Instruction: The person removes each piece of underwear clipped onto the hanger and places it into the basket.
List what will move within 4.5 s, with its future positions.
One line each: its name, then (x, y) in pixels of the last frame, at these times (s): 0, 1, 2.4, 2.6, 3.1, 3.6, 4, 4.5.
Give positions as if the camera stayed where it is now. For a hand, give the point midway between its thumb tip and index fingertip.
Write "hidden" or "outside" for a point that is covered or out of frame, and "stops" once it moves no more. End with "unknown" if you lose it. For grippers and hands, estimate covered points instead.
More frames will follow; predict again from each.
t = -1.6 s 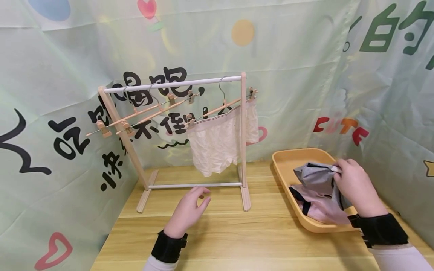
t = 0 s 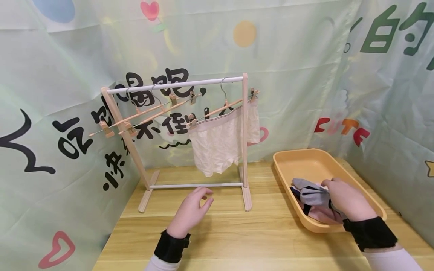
gray underwear: (316, 195) (330, 197) stops
left hand: (217, 198) (218, 199) (217, 199) (217, 199) (217, 199) (217, 200) (216, 198) (203, 177)
right hand: (331, 192) (287, 182) (261, 181) (260, 185) (261, 201) (260, 204) (257, 206) (256, 207)

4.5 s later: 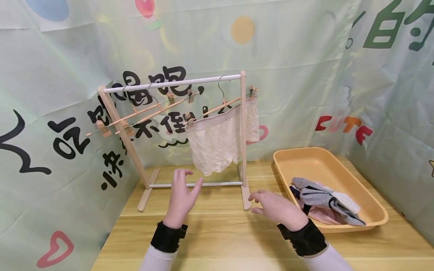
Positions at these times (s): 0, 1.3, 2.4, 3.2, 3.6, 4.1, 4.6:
cream underwear: (218, 141) (218, 141) (219, 142) (214, 140) (208, 138) (206, 142) (200, 154)
wooden clip hanger: (224, 105) (225, 104) (225, 105) (218, 103) (210, 102) (207, 106) (202, 118)
left hand: (201, 177) (194, 118) (199, 122) (189, 118) (181, 118) (177, 125) (171, 135)

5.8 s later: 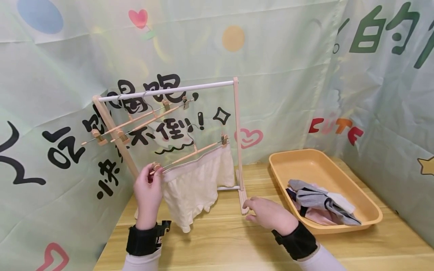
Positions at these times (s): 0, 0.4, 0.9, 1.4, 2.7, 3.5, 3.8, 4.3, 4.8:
cream underwear: (195, 186) (197, 189) (199, 193) (204, 201) (217, 206) (219, 207) (223, 208) (233, 213) (237, 216)
wooden clip hanger: (196, 152) (198, 157) (202, 162) (210, 168) (222, 177) (219, 177) (219, 178) (221, 181) (218, 188)
left hand: (163, 167) (164, 173) (166, 177) (172, 180) (180, 180) (176, 177) (178, 178) (185, 180) (207, 186)
right hand: (249, 217) (248, 216) (244, 205) (244, 194) (264, 167) (266, 171) (266, 172) (265, 175) (259, 181)

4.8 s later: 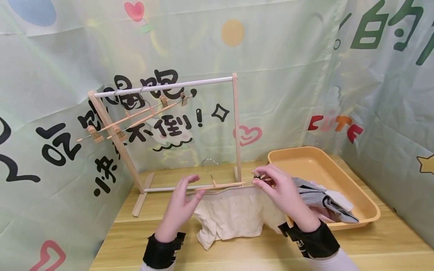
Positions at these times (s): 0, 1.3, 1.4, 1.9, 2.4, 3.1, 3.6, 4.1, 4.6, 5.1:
cream underwear: (235, 215) (234, 219) (234, 219) (234, 219) (234, 219) (234, 220) (236, 222) (239, 238) (238, 240) (235, 240)
wooden clip hanger: (216, 186) (213, 196) stops
left hand: (205, 184) (216, 198) (217, 197) (217, 196) (218, 196) (219, 197) stops
right hand: (258, 179) (248, 187) (248, 188) (247, 186) (248, 186) (249, 188) (250, 189) (250, 190) (248, 186) (245, 186)

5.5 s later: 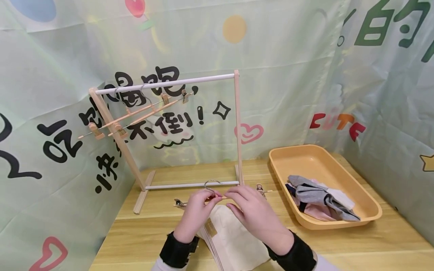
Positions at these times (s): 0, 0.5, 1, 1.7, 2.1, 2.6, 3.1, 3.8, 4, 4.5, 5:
cream underwear: (234, 241) (234, 239) (234, 237) (233, 234) (230, 231) (229, 232) (227, 233) stops
wooden clip hanger: (220, 198) (223, 201) (226, 195) (239, 183) (241, 183) (240, 185) (240, 192) (240, 195) stops
left hand: (225, 199) (229, 202) (223, 195) (192, 176) (196, 179) (197, 181) (198, 181) (201, 183) stops
right hand: (230, 201) (231, 204) (237, 198) (248, 187) (250, 185) (247, 189) (243, 196) (243, 200) stops

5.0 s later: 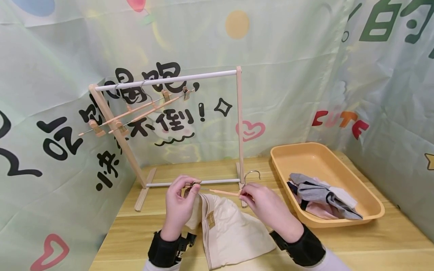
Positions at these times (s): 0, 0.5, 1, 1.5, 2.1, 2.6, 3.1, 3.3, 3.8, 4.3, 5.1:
wooden clip hanger: (241, 195) (240, 194) (242, 192) (243, 190) (244, 190) (243, 189) (237, 181) (228, 175) (200, 156) (182, 145) (172, 140)
left hand: (203, 185) (203, 184) (205, 183) (207, 186) (208, 186) (207, 186) (199, 183) (192, 179) (164, 173) (149, 171) (143, 165)
right hand: (243, 199) (243, 198) (246, 196) (248, 194) (248, 193) (246, 193) (247, 186) (246, 185) (242, 191) (241, 192) (241, 196)

